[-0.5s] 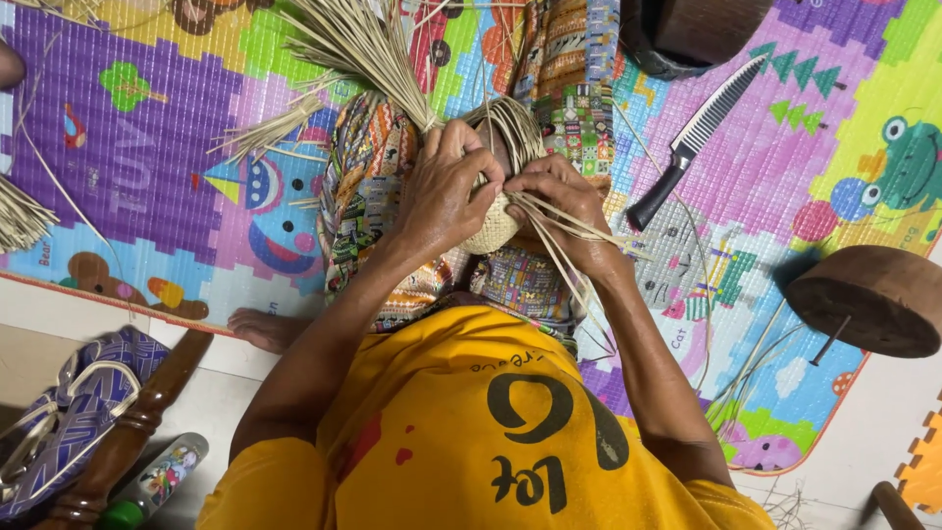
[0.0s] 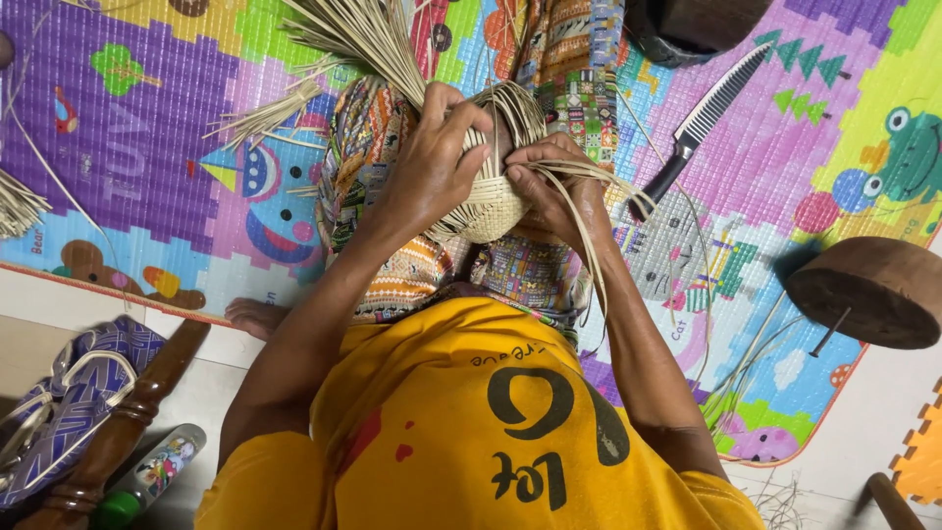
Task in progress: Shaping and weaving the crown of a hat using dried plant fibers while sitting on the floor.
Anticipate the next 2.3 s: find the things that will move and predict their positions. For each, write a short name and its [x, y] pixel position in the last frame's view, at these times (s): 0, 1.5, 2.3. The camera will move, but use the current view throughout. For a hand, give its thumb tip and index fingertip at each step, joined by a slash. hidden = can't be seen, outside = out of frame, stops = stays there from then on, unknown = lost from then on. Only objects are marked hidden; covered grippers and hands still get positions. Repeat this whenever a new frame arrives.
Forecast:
left hand: [482, 147]/[480, 132] [590, 36]/[597, 16] [563, 95]/[563, 97]
right hand: [508, 173]/[511, 167] [499, 171]/[502, 169] [592, 219]/[589, 173]

